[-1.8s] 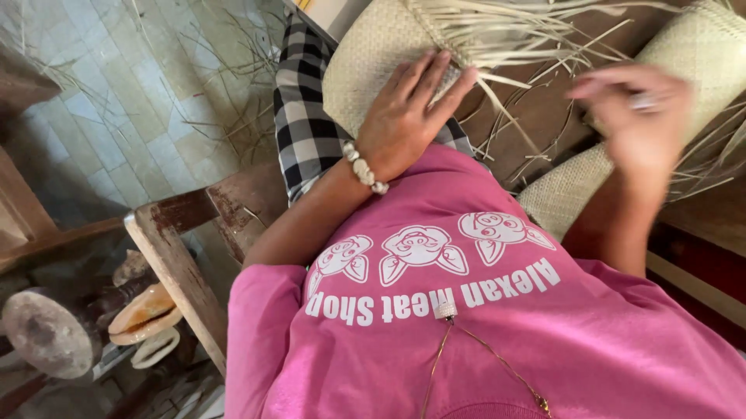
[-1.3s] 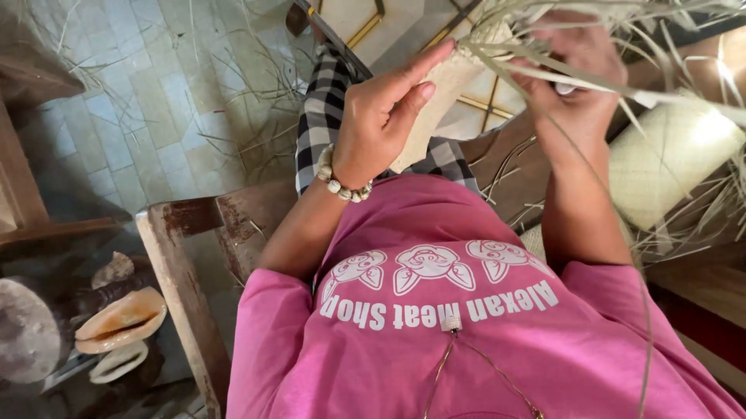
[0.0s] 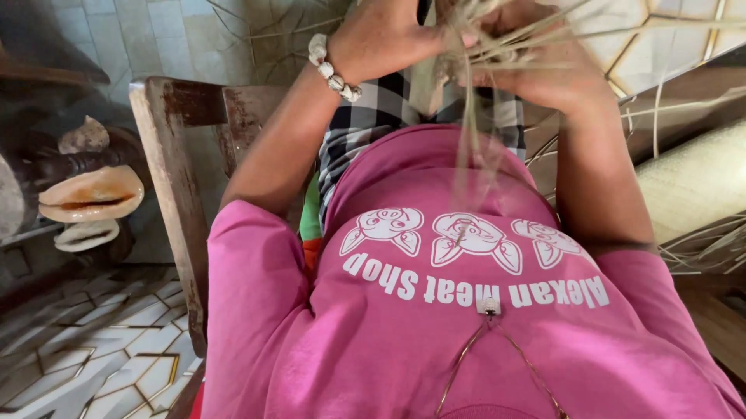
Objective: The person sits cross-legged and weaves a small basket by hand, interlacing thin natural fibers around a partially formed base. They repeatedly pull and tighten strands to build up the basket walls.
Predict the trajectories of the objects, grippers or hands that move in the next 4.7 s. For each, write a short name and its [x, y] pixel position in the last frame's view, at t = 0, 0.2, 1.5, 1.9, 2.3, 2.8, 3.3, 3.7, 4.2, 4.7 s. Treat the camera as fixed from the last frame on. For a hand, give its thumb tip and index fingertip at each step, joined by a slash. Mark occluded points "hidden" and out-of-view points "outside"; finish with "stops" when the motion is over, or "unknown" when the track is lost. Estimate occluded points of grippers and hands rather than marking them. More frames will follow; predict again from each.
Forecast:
woven straw pouch with loose strands: [441, 52] [451, 52] hidden [680, 27] outside [738, 22] [706, 22] [712, 21] [709, 26] [720, 39]
small lilac-handled weaving tool: [578, 27] [551, 20] [540, 118] [626, 187] [646, 173] [672, 153] [734, 164] outside [743, 149] [739, 140]
right hand: [457, 82]/[464, 46] [488, 17]/[506, 4] [503, 111]/[517, 59] [597, 178]/[603, 155] unknown

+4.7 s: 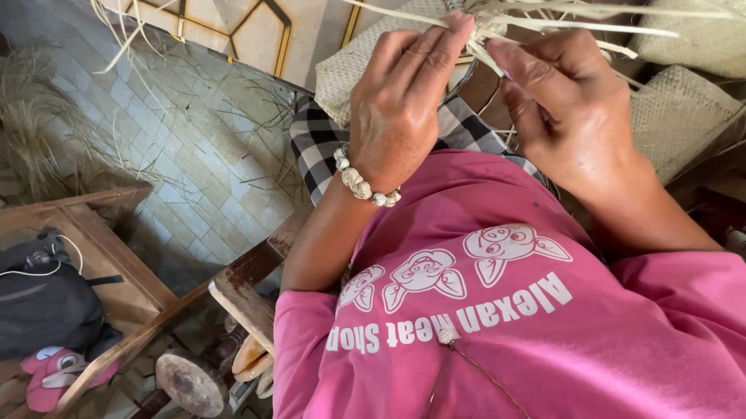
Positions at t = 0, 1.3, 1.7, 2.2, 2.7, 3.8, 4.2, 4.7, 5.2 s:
woven straw pouch with loose strands: [390, 56] [379, 61] [380, 67] [364, 78] [394, 74] [379, 42] [359, 61] [350, 72] [354, 80]
small lilac-handled weaving tool: [511, 76] hidden [489, 57] [473, 57] [475, 49] [468, 75] [466, 68] [464, 60] [462, 59]
left hand: [429, 48]/[463, 16] [454, 55]/[466, 28] [418, 53]/[443, 25] [420, 69]/[431, 70] [418, 46]/[436, 12] [429, 86]/[408, 98] [485, 57]/[498, 71] [416, 29]/[416, 39] [419, 40]/[419, 51]
right hand: [511, 78]/[499, 41] [522, 89]/[487, 38] [470, 64]/[480, 45] [463, 56]/[467, 44] [476, 44]/[471, 34] [476, 54]/[459, 49] [477, 61]/[462, 72] [452, 69]/[470, 54] [454, 68]/[469, 56]

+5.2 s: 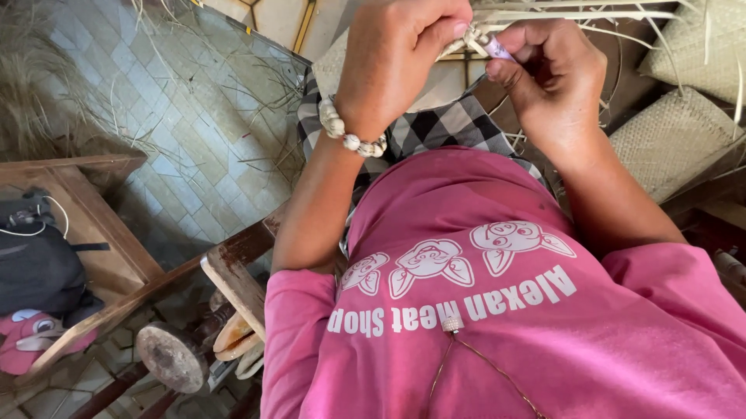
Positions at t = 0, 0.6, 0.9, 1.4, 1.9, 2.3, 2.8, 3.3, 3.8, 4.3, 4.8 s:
woven straw pouch with loose strands: [390, 56] [384, 61] [407, 79] [390, 59] [385, 64] [388, 88] [395, 100] [393, 104] [372, 88] [384, 73] [374, 69]
small lilac-handled weaving tool: [498, 49] [493, 56] [497, 65] [495, 73] [482, 74] [485, 78] [485, 81] [476, 80] [471, 77] [478, 62] [477, 65]
left hand: [463, 21]/[462, 33] [457, 43]/[449, 44] [452, 25]/[454, 19] [486, 63]/[523, 38] [472, 61]/[487, 51] [443, 79]/[443, 68] [435, 74]/[435, 75] [431, 74]/[432, 81] [454, 69]/[444, 49] [443, 74]/[440, 74] [433, 61]/[442, 53]
right hand: [487, 57]/[506, 47] [486, 63]/[497, 54] [486, 69]/[492, 58] [489, 74]/[495, 60] [475, 80]/[494, 69] [465, 82]/[486, 71] [464, 86]/[484, 72] [463, 90]/[480, 72] [468, 77]/[471, 68] [478, 67]/[484, 60] [477, 67]/[468, 52]

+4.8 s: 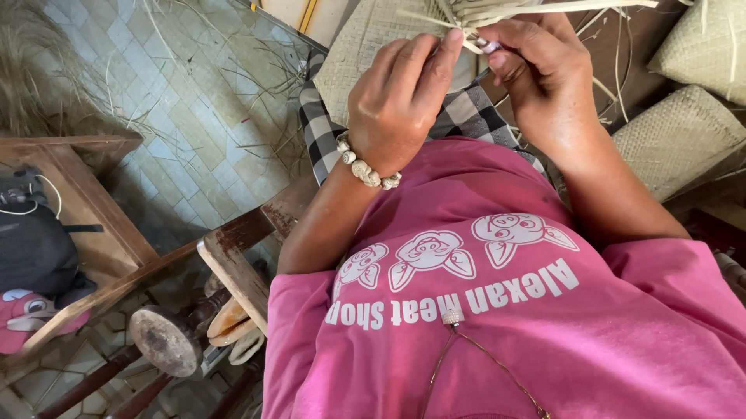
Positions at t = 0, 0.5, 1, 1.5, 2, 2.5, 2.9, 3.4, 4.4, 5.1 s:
woven straw pouch with loose strands: [385, 47] [378, 47] [349, 41] [331, 41] [319, 47] [358, 51] [348, 71] [330, 70] [343, 60] [329, 54]
small lilac-handled weaving tool: [491, 47] [506, 46] [520, 46] [603, 33] [682, 21] [510, 60] [481, 66] [457, 70] [490, 48] [505, 30]
left hand: [446, 40]/[457, 30] [440, 45]/[460, 37] [393, 29]/[414, 14] [378, 22]/[384, 3] [344, 24]/outside [410, 49]/[413, 49] [413, 52]/[415, 63] [396, 55]/[401, 54] [397, 54]/[404, 46] [381, 21]/[389, 3]
right hand: [491, 49]/[482, 32] [518, 57]/[488, 34] [540, 58]/[488, 31] [614, 55]/[565, 27] [625, 37]/outside [462, 39]/[462, 40] [446, 51]/[449, 53] [422, 55]/[429, 67] [449, 34]/[460, 38] [476, 35]/[491, 10]

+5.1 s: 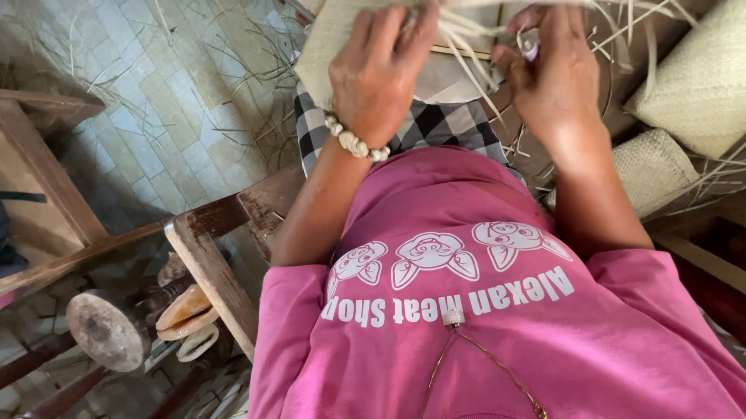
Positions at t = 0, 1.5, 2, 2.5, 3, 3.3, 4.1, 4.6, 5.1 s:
woven straw pouch with loose strands: [361, 41] [388, 38] [410, 50] [430, 56] [436, 53] [426, 43] [426, 44] [427, 44] [418, 47]
small lilac-handled weaving tool: [529, 49] [516, 80] [518, 78] hidden hidden hidden [533, 19] [528, 18] hidden
left hand: [420, 17]/[431, 1] [449, 29]/[466, 13] [450, 30]/[477, 34] [477, 39]/[510, 36] [496, 42]/[509, 42] [490, 42]/[504, 41] [461, 11]/outside [460, 14]/[488, 6] [462, 32]/[475, 38]
right hand: [500, 50]/[521, 27] [528, 85]/[521, 59] [548, 85]/[525, 68] [566, 49]/[553, 39] [572, 46]/[559, 25] [557, 38]/[544, 23] [534, 21]/[532, 4] [548, 2]/[531, 3] [524, 43]/[519, 38]

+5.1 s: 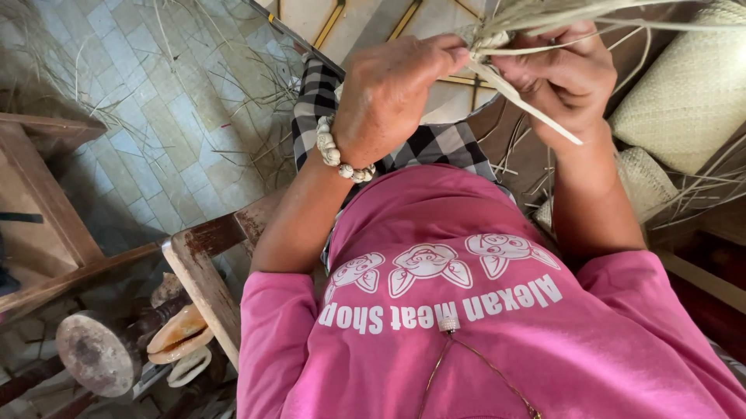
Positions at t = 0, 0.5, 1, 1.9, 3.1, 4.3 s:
left hand: [446, 56]/[458, 61] [455, 53]/[461, 41] [484, 50]/[467, 58] [470, 47]/[470, 43] [469, 52]/[470, 56] [458, 54]/[459, 60]
right hand: [502, 65]/[498, 61] [491, 57]/[504, 52] [477, 59]/[495, 50] [503, 59]/[502, 53] [505, 66]/[503, 54] [487, 68]/[488, 64]

